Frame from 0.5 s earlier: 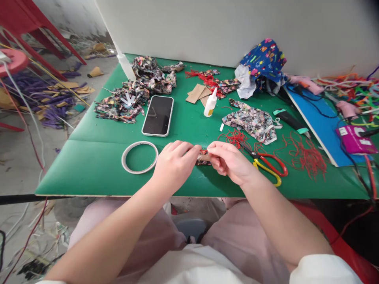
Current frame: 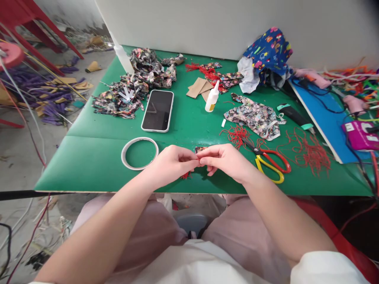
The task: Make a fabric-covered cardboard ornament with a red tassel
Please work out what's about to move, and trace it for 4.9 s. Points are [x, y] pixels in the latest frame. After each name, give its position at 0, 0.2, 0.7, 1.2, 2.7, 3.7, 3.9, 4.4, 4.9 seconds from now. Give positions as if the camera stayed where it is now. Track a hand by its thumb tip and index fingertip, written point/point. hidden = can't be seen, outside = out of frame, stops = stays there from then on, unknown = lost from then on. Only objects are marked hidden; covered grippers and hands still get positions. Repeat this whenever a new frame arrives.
red tassel: [187, 173] [188, 173] [190, 157] [193, 154] hidden hidden hidden hidden hidden
left hand: [201, 162]/[199, 169] [201, 163]/[200, 170] [195, 155]/[196, 159] [193, 155]/[189, 158] [198, 158]/[198, 156] [199, 159]/[200, 157] [199, 160]/[201, 157] [198, 157]/[198, 156] [199, 161]/[201, 159]
right hand: [199, 162]/[194, 157] [201, 159]/[199, 160] [203, 152]/[204, 157] [203, 151]/[204, 156] [206, 149]/[201, 146] [200, 156]/[202, 161] [200, 158]/[200, 159] [201, 157]/[201, 157] [203, 152]/[198, 164]

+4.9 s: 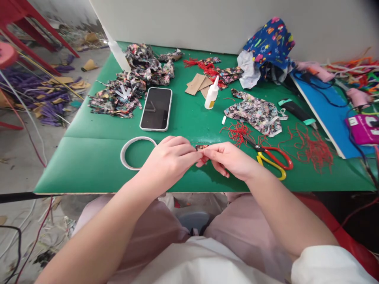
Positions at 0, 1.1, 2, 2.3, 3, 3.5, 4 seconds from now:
red tassel: hidden [198, 158] [196, 151] [187, 154] hidden hidden [188, 158]
left hand: [200, 160]/[202, 158] [198, 159]/[199, 156] [195, 154]/[197, 151] [195, 152]/[196, 152] [196, 153]/[198, 152] [197, 153]/[198, 152] [194, 152]/[194, 150]
right hand: [203, 150]/[199, 163] [203, 153]/[196, 146] [202, 151]/[203, 157] [204, 149]/[204, 161] [200, 154]/[199, 155] [203, 149]/[204, 156] [203, 150]/[204, 156]

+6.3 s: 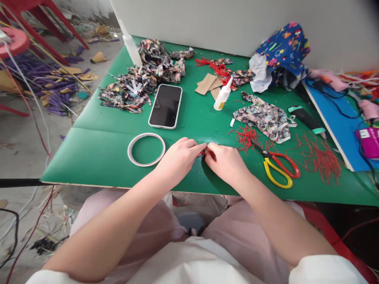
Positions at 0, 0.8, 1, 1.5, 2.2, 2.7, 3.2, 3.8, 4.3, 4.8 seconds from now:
left hand: [202, 153]/[206, 148] [200, 153]/[203, 155] stops
right hand: [209, 152]/[209, 155] [210, 152]/[210, 157] [209, 152]/[210, 156] [210, 153]/[210, 156] [214, 153]/[215, 158] [214, 153]/[215, 158] [214, 153]/[217, 159] [214, 154]/[218, 158] [217, 153]/[222, 158] [221, 154]/[226, 160]

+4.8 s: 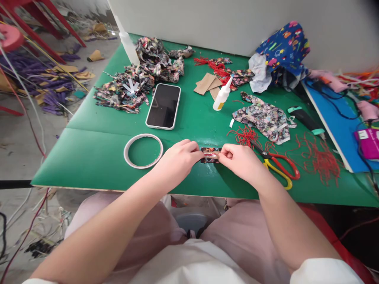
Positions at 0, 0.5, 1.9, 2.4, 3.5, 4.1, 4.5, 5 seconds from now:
red tassel: hidden hidden [199, 154] [199, 155] [192, 155] [209, 154] [207, 154] [205, 154]
left hand: [198, 156]/[204, 158] [199, 157]/[207, 156] [199, 155]/[199, 155] [198, 155]/[197, 155] [188, 153]/[182, 154] [210, 157]/[210, 156] [210, 157]/[211, 157] [207, 155]/[209, 157]
right hand: [221, 156]/[225, 162] [220, 161]/[207, 152] [222, 163]/[209, 152] [221, 165]/[204, 154] [221, 164]/[207, 153] [224, 161]/[212, 154] [225, 163]/[212, 159] [228, 162]/[214, 160]

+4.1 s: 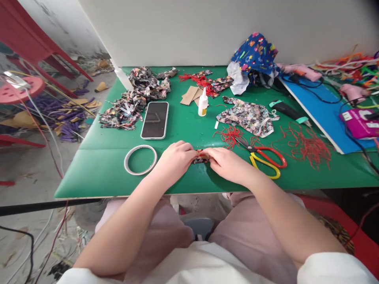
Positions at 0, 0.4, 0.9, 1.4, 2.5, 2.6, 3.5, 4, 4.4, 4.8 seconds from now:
red tassel: [197, 155] [195, 155] [192, 155] [190, 156] [186, 157] [186, 157] [178, 159] [185, 159] [181, 159] [179, 157]
left hand: [197, 157]/[199, 157] [198, 157]/[200, 158] [195, 156]/[198, 158] [191, 155]/[192, 156] [185, 157]/[185, 158] [183, 157]/[184, 158] [176, 160]/[173, 160] [184, 157]/[184, 159] [173, 160]/[174, 160] [169, 156]/[171, 157]
right hand: [211, 159]/[200, 155] [211, 161]/[201, 159] [214, 160]/[203, 160] [212, 159]/[201, 157] [205, 162]/[192, 157] stops

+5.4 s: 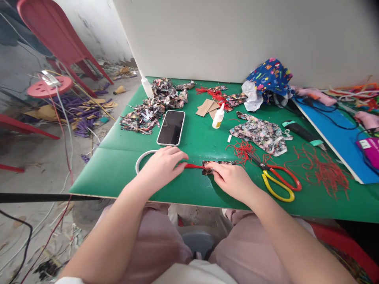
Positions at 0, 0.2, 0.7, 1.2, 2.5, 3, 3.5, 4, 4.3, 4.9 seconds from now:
red tassel: [191, 166] [196, 167] [191, 165] [201, 169] stops
white tape roll: [150, 164] [150, 164] [150, 164] [152, 164] [189, 147] [190, 151] [186, 152] [197, 149] [204, 150] [205, 151]
left hand: [186, 163]/[188, 160] [191, 166]/[194, 167] [183, 163]/[185, 165] [165, 170]/[160, 167] [202, 155]/[200, 155] [203, 159]/[201, 159] [199, 159]/[197, 158] [200, 157]/[201, 154] [208, 164]/[211, 160] [211, 167]/[215, 160]
right hand: [216, 173]/[206, 167] [216, 172]/[206, 167] [216, 172]/[206, 167] [215, 173]/[206, 168] [215, 172]/[206, 168] [216, 172]/[205, 167] [217, 171]/[207, 167] [215, 169]/[207, 167] [223, 164]/[223, 166] [221, 163]/[224, 168]

